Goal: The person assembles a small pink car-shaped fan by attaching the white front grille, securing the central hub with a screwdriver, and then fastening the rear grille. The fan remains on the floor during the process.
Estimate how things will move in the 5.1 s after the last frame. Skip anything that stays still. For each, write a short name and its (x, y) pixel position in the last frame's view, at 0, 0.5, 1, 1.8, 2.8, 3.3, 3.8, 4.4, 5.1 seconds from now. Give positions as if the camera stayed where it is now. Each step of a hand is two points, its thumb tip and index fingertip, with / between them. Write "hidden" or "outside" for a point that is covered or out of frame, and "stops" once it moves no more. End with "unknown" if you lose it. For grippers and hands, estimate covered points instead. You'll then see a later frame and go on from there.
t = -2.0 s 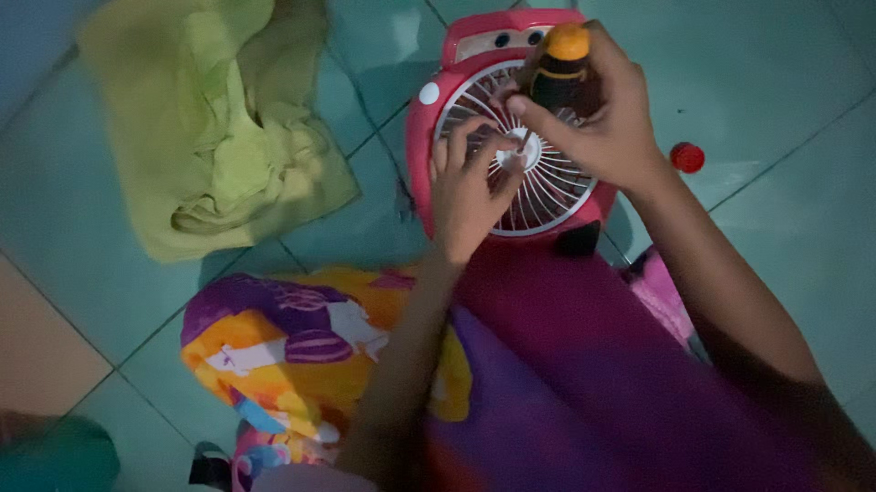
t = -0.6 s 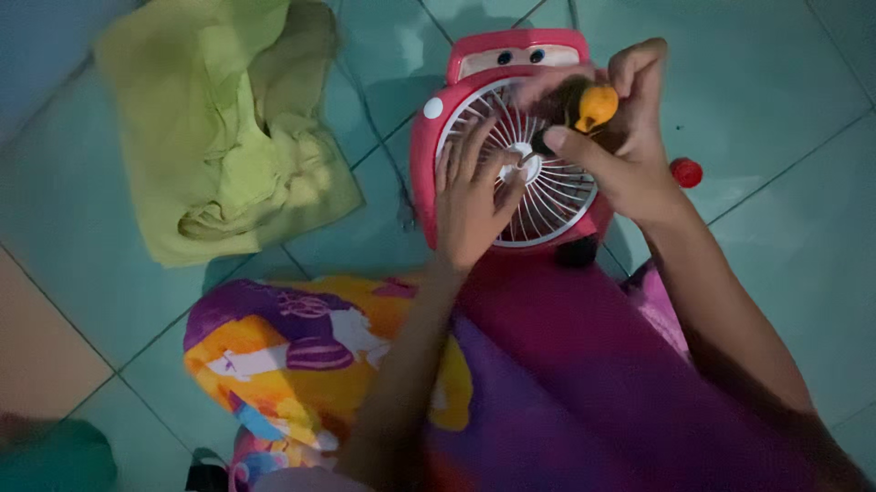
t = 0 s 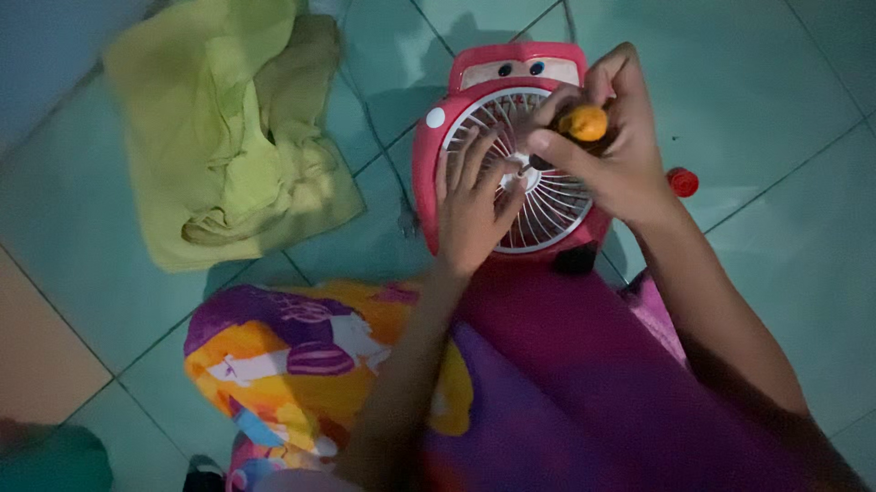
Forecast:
black and orange screwdriver: (568, 134) (567, 157) (545, 165) (568, 140) (562, 144) (556, 149) (563, 130) (563, 119) (549, 162)
left hand: (524, 186)/(513, 163) (526, 183)/(514, 160) (525, 185)/(512, 163) (530, 185)/(520, 159) (530, 188)/(518, 165) (528, 184)/(514, 162) (530, 178)/(520, 158) (523, 181)/(513, 164) (460, 148)/(443, 110)
right hand: (534, 145)/(584, 94) (544, 178)/(587, 124) (553, 184)/(557, 137) (552, 146)/(607, 101) (563, 152)/(563, 126) (528, 158)/(587, 132) (536, 136)/(565, 95) (542, 119)/(574, 88) (543, 183)/(547, 138)

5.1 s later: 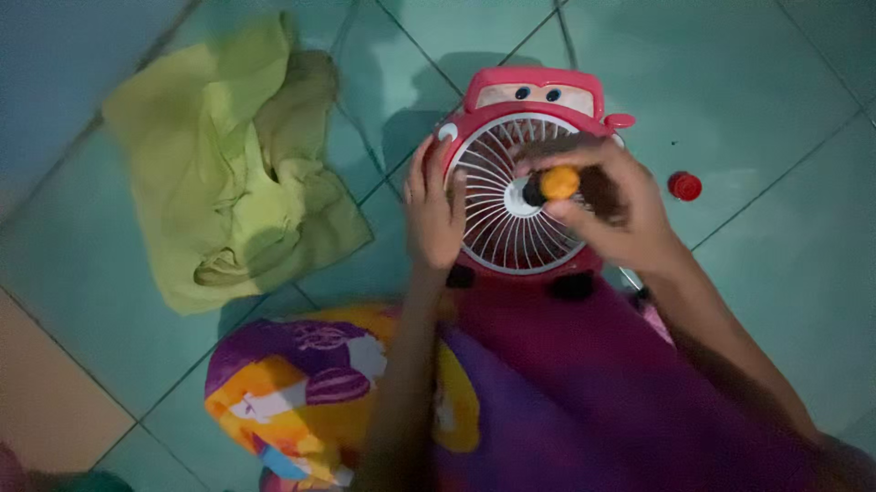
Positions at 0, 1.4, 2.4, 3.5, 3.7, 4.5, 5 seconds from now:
black and orange screwdriver: (549, 186) (546, 177) (560, 166) (566, 166) (557, 179) (562, 171) (584, 172)
left hand: (461, 171)/(442, 136) (445, 184)/(402, 165) (443, 185)/(426, 157) stops
right hand: (545, 205)/(545, 163) (526, 197)/(560, 151) (542, 164)/(560, 127) (584, 166)/(553, 132) (565, 190)/(555, 155) (587, 186)/(544, 153) (565, 173)/(586, 140)

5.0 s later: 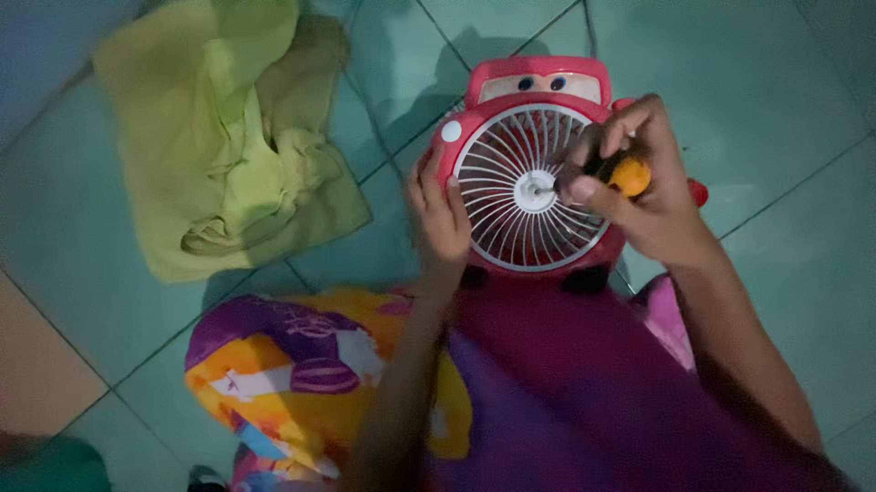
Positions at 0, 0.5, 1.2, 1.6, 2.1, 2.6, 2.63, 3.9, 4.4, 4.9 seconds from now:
black and orange screwdriver: (605, 179) (604, 184) (610, 201) (603, 185) (610, 198) (601, 172) (602, 174) (586, 166) (607, 181) (594, 166)
left hand: (452, 180)/(438, 148) (452, 178)/(418, 154) (453, 177)/(422, 160) (449, 177)/(422, 160) (448, 175)/(428, 159) (451, 185)/(437, 160) (451, 182)/(435, 154) (449, 177)/(416, 154) (450, 178)/(439, 150) (451, 175)/(435, 147)
right hand: (586, 180)/(610, 145) (586, 200)/(628, 157) (602, 221)/(643, 179) (628, 216)/(619, 148) (583, 210)/(617, 167) (597, 185)/(642, 152) (595, 185)/(640, 150) (605, 177)/(593, 139) (567, 181)/(619, 151) (633, 160)/(587, 136)

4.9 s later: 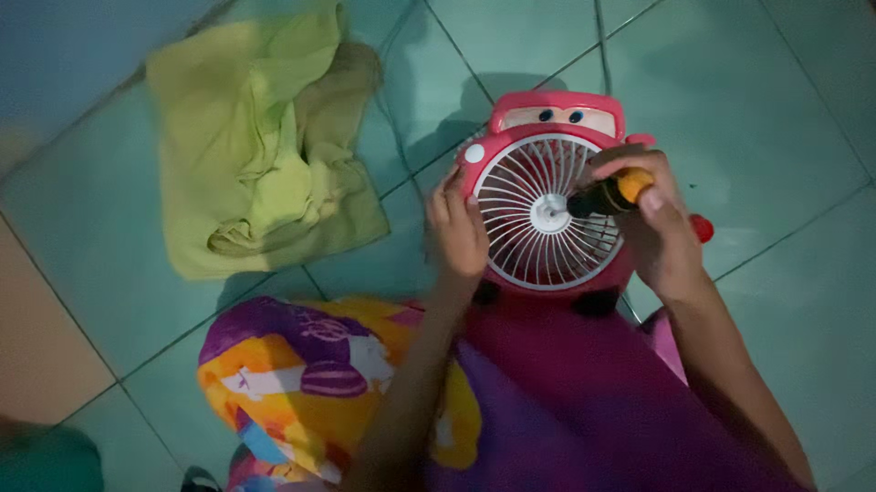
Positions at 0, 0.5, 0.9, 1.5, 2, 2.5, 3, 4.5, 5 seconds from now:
black and orange screwdriver: (609, 195) (614, 207) (609, 201) (634, 222) (618, 205) (638, 220) (631, 219) (636, 209) (597, 202)
left hand: (471, 196)/(459, 169) (475, 196)/(462, 169) (470, 194)/(450, 170) (480, 212)/(458, 170) (495, 208)/(476, 200) (501, 204)/(471, 199) (503, 202)/(474, 179) (501, 205)/(473, 178) (505, 207)/(476, 192)
right hand: (646, 192)/(604, 168) (602, 215)/(643, 182) (645, 207)/(613, 176) (619, 228)/(633, 196) (640, 212)/(619, 183) (644, 230)/(651, 191) (682, 217)/(627, 200) (622, 214)/(670, 182) (608, 202)/(588, 184)

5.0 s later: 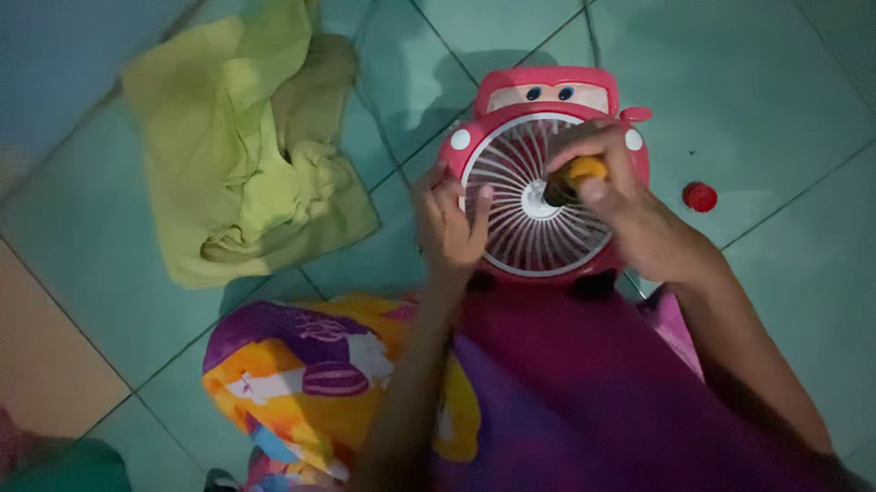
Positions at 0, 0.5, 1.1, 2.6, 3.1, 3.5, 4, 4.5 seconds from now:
black and orange screwdriver: (574, 180) (593, 180) (599, 177) (597, 187) (585, 176) (601, 172) (584, 203) (600, 170)
left hand: (487, 191)/(458, 177) (485, 191)/(446, 171) (481, 188)/(453, 159) (481, 189)/(471, 160) (486, 191)/(462, 179) (486, 186)/(456, 177) (478, 188)/(446, 166) (488, 185)/(460, 185)
right hand: (583, 180)/(565, 161) (555, 197)/(584, 153) (560, 181)/(589, 161) (555, 190)/(584, 171) (589, 190)/(596, 148) (583, 175)/(614, 140) (592, 225)/(579, 187) (573, 171)/(603, 140)

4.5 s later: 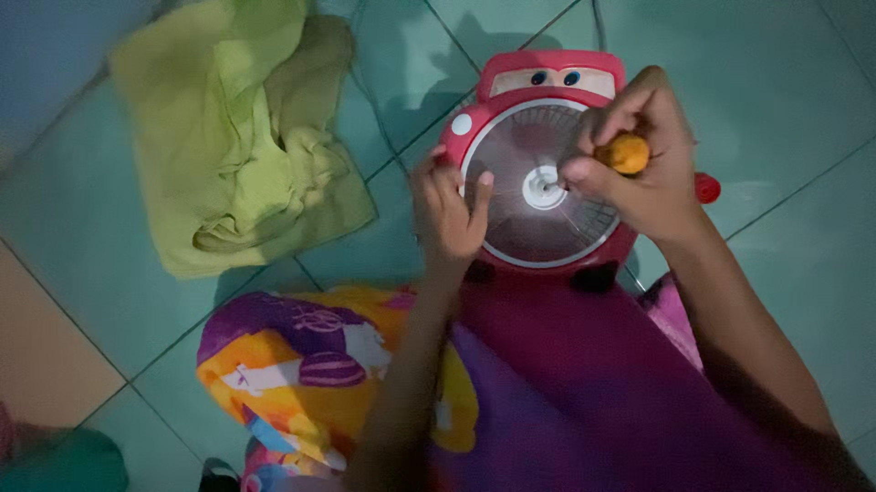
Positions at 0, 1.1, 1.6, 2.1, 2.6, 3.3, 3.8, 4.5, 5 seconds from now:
black and orange screwdriver: (608, 160) (606, 162) (574, 166) (587, 160) (587, 172) (576, 213) (597, 181) (595, 177) (620, 182)
left hand: (489, 176)/(460, 175) (493, 176)/(477, 135) (488, 177)/(454, 164) (487, 178)/(466, 141) (492, 178)/(477, 142) (493, 179)/(476, 151) (488, 183)/(450, 154) (490, 183)/(460, 152) (493, 185)/(483, 149)
right hand: (579, 161)/(611, 128) (581, 149)/(637, 115) (585, 172)/(559, 153) (584, 164)/(592, 128) (570, 195)/(615, 143) (576, 241)/(580, 199) (652, 204)/(618, 162) (588, 195)/(579, 146) (598, 203)/(649, 185)

